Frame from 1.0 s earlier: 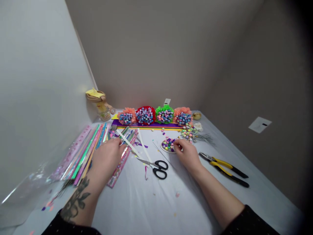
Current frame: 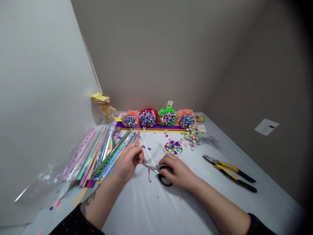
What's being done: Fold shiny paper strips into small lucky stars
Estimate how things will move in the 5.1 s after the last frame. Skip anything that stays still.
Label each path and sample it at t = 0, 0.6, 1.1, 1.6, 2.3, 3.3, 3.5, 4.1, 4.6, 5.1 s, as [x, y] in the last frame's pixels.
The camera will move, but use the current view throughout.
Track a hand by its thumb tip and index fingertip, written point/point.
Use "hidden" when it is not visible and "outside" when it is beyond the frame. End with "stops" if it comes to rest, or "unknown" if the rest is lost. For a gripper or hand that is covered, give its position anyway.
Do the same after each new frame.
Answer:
shiny green paper strip with white back: [140, 157] [161, 167] [159, 164] [158, 167] [160, 161] [158, 165] [157, 167] [161, 167] [162, 166] [162, 164]
left hand: [141, 148]/[140, 154] [159, 168]/[159, 174] [155, 166]/[157, 170] [153, 168]/[153, 172] [156, 162]/[158, 164] [159, 161]/[157, 163] [158, 160]/[156, 163] [159, 165]/[159, 168] [159, 165]/[160, 168] [160, 165]/[162, 168]
right hand: [163, 170]/[160, 168] [166, 160]/[165, 159] [167, 163]/[164, 159] [163, 164]/[162, 166] [161, 164]/[164, 165] [161, 167]/[163, 170] [161, 170]/[164, 172] [160, 167]/[165, 170] [162, 165]/[166, 168] [163, 165]/[166, 169]

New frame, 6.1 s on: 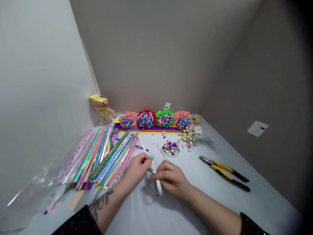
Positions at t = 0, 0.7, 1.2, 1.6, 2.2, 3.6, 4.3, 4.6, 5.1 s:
shiny green paper strip with white back: [156, 172] [157, 170] [160, 170] [162, 170] [170, 155] [159, 161] [164, 160] [165, 158] [162, 160]
left hand: [151, 162]/[151, 165] [151, 162]/[152, 166] [154, 165]/[156, 169] [157, 167]/[159, 172] [157, 174]/[157, 177] [154, 164]/[157, 169] [156, 169]/[157, 173] stops
right hand: [158, 178]/[152, 182] [155, 169]/[158, 177] [157, 165]/[161, 169] [161, 165]/[158, 161] unknown

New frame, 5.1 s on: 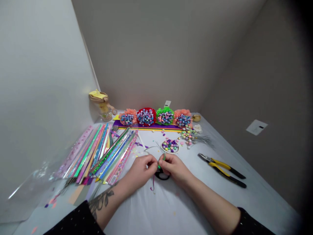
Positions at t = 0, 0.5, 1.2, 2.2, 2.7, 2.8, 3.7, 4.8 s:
right hand: [159, 161]/[161, 166] [160, 161]/[163, 164] [159, 162]/[163, 164] [159, 162]/[162, 164] [156, 167]/[161, 169] [155, 169]/[161, 171] [159, 162]/[164, 165] [161, 165]/[162, 165]

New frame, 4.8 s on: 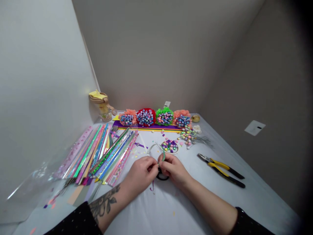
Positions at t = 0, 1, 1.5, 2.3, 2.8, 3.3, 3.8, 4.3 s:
left hand: [155, 166]/[157, 171] [155, 165]/[157, 171] [155, 162]/[156, 167] [155, 160]/[155, 165] [156, 163]/[159, 164] [155, 163]/[159, 167] [156, 164]/[157, 171] [156, 168]/[157, 174]

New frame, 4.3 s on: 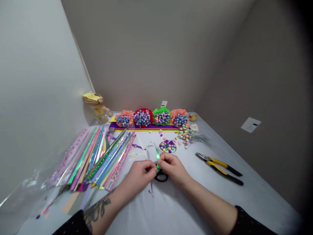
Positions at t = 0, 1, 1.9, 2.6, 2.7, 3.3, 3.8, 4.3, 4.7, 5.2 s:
left hand: [154, 171]/[156, 176] [152, 162]/[154, 167] [154, 167]/[155, 171] [154, 164]/[154, 169] [155, 164]/[155, 169] [157, 165]/[157, 169] [157, 165]/[157, 170] [156, 166]/[154, 170] [156, 164]/[156, 170] [152, 163]/[155, 167]
right hand: [158, 162]/[162, 165] [158, 164]/[160, 166] [158, 167]/[159, 169] [157, 168]/[159, 169] [158, 168]/[159, 168] [159, 163]/[161, 166] [158, 164]/[161, 166] [157, 165]/[161, 168] [157, 164]/[161, 167] [160, 162]/[159, 164]

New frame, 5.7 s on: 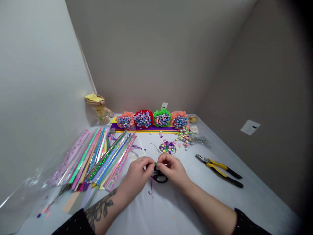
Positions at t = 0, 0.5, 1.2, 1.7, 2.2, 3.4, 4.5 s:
shiny green paper strip with white back: [156, 164] [156, 165] [155, 162] [156, 165] [160, 159] [158, 168] [157, 164]

